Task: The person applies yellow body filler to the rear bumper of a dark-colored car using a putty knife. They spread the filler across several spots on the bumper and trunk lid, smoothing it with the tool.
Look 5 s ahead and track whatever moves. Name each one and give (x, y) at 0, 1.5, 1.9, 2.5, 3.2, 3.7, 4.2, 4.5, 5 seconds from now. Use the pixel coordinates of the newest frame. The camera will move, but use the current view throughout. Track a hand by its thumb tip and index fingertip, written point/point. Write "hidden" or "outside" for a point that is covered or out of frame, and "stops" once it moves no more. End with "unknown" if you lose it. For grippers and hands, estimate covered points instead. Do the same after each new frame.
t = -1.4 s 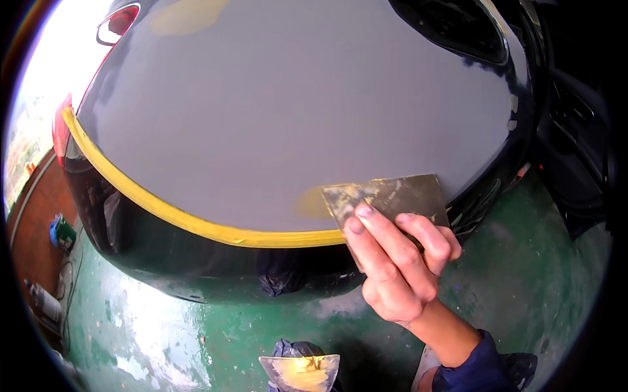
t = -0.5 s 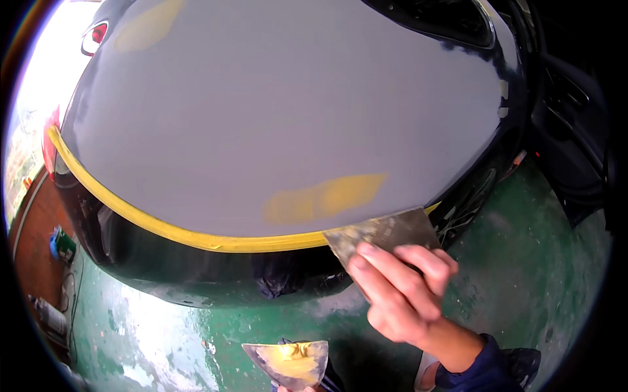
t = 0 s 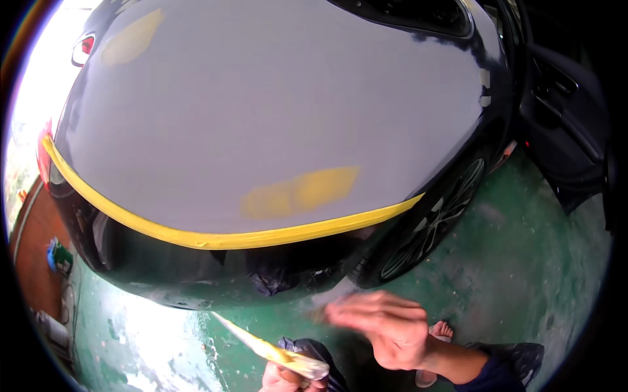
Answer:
rectangular metal filler spreader: (329, 314) (330, 220) (325, 249) (353, 241) (385, 271) (400, 370) hidden (520, 384) outside
yellow-handled putty knife with filler: (275, 353) (264, 370) (266, 368) (267, 366) (274, 357) (311, 329) (423, 325) (410, 313) (428, 332)
left hand: (280, 381)/(314, 385) outside outside outside (284, 390)/outside (308, 352)/(312, 380) (393, 351)/(368, 383) (385, 344)/(367, 383) outside
right hand: (361, 321)/(345, 315) (299, 249)/(290, 239) (298, 270)/(289, 265) (325, 270)/(319, 261) (405, 307)/(403, 282) (417, 387)/(404, 363) unknown

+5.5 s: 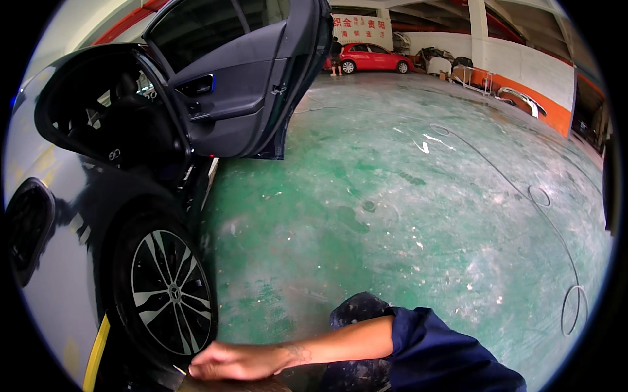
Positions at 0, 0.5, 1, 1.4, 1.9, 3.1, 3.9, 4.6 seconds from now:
rectangular metal filler spreader: (231, 384) (236, 383) (207, 335) (200, 382) (170, 391) (127, 351) (138, 378) (129, 389)
yellow-handled putty knife with filler: (181, 370) (180, 373) (224, 377) (223, 390) outside (148, 379) outside hidden
right hand: (191, 366)/(216, 383) (193, 363)/(216, 374) (221, 332)/(217, 320) (204, 387)/(203, 374) (166, 371)/(181, 387) (142, 380)/(135, 377) (148, 378)/(141, 374) (134, 391)/(131, 388)

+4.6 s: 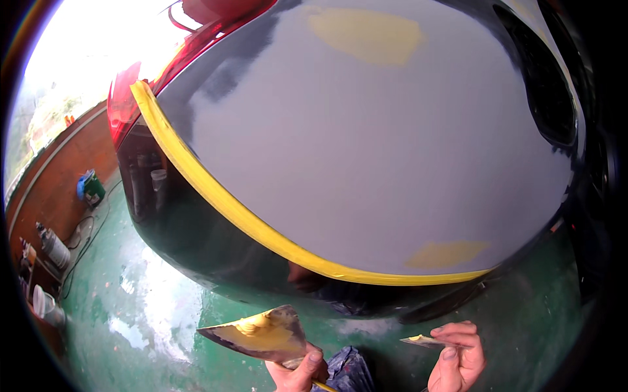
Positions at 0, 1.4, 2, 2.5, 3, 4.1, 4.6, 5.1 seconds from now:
rectangular metal filler spreader: (434, 342) (401, 280) (404, 282) (397, 269) (387, 279) (433, 274) (432, 263) (385, 316)
yellow-handled putty knife with filler: (261, 335) (247, 335) (250, 335) (248, 338) (252, 334) (256, 332) (255, 331) (257, 336)
left hand: (319, 359)/(317, 369) (295, 360)/(297, 366) (295, 361)/(298, 370) (293, 361)/(296, 370) (301, 361)/(302, 365) (302, 362)/(302, 371) (301, 361)/(299, 366) (302, 366)/(301, 375)
right hand: (447, 361)/(441, 347) (375, 309)/(369, 285) (369, 313)/(365, 291) (372, 303)/(364, 274) (364, 309)/(355, 285) (414, 315)/(406, 287) (426, 299)/(416, 268) (422, 346)/(411, 324)

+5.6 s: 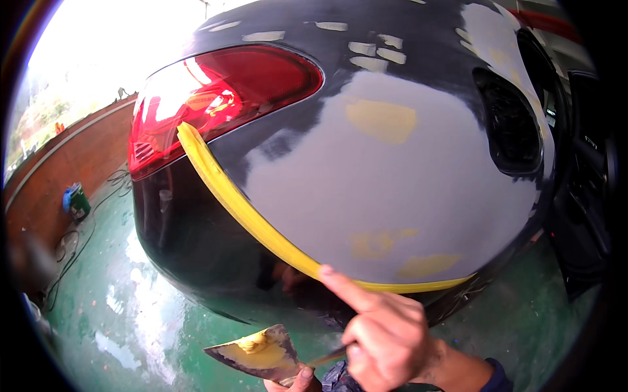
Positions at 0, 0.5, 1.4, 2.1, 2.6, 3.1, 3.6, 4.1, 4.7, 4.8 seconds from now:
rectangular metal filler spreader: (332, 355) (338, 226) (314, 202) (378, 278) (450, 319) (448, 328) (473, 308) (479, 302) (457, 318) (453, 317)
yellow-handled putty knife with filler: (259, 353) (253, 356) (234, 356) (242, 354) (266, 338) (305, 342) (317, 340) (306, 337) (305, 341) (301, 341)
left hand: (307, 375)/(306, 386) (298, 379)/(300, 389) (282, 383)/outside (282, 383)/outside (306, 365)/(305, 380) (341, 364)/(337, 383) (351, 366)/(345, 385) (336, 362)/(334, 383) (334, 364)/(333, 385) (331, 365)/(330, 386)
right hand: (347, 341)/(347, 333) (323, 262)/(306, 250) (306, 235)/(280, 205) (383, 310)/(375, 294) (469, 332)/(463, 323) (457, 342)/(451, 333) (480, 325)/(477, 311) (487, 314)/(481, 305) (477, 312)/(466, 313) (473, 310)/(463, 312)

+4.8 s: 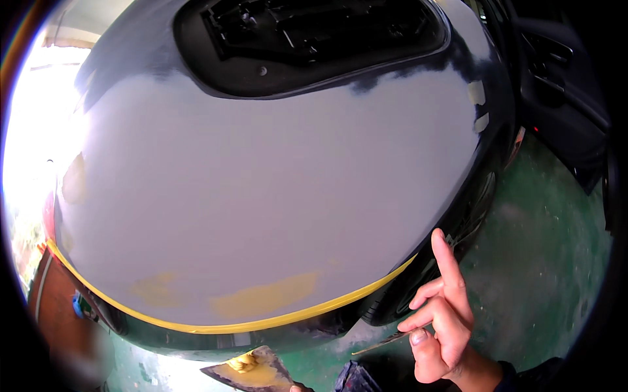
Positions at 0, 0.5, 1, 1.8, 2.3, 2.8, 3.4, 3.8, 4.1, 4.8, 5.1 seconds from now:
rectangular metal filler spreader: (388, 341) (387, 314) (370, 317) (428, 271) (414, 301) (436, 206) (444, 208) (454, 212) (448, 221) (453, 224) (449, 206)
yellow-handled putty knife with filler: (250, 371) (251, 371) (254, 367) (279, 359) (297, 356) (297, 361) (299, 368) (307, 372) (305, 371) (299, 374) (298, 372)
left hand: (289, 390)/outside (290, 389)/outside (293, 387)/outside (319, 381)/outside (347, 380)/(352, 390) (350, 382)/outside (352, 384)/outside (352, 387)/outside (351, 387)/outside (353, 389)/outside outside
right hand: (418, 329)/(414, 323) (413, 304)/(419, 300) (395, 315)/(409, 317) (454, 260)/(464, 258) (434, 294)/(443, 295) (418, 240)/(418, 241) (424, 241)/(424, 236) (431, 246)/(435, 242) (425, 253)/(425, 249) (436, 249)/(437, 247) (431, 235)/(431, 229)

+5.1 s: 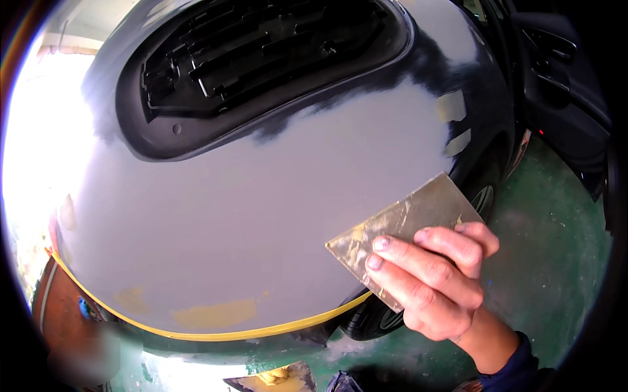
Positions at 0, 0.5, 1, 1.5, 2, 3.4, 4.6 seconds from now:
rectangular metal filler spreader: (407, 243) (444, 291) (397, 324) (328, 240) (325, 238) (354, 365) outside
yellow-handled putty knife with filler: (273, 379) (276, 385) (274, 387) (265, 387) (266, 386) outside outside
right hand: (384, 272)/(380, 269) (435, 327)/(430, 318) (412, 342)/(400, 337) (312, 275)/(298, 274) (315, 280)/(297, 273) (373, 389)/(362, 373) outside

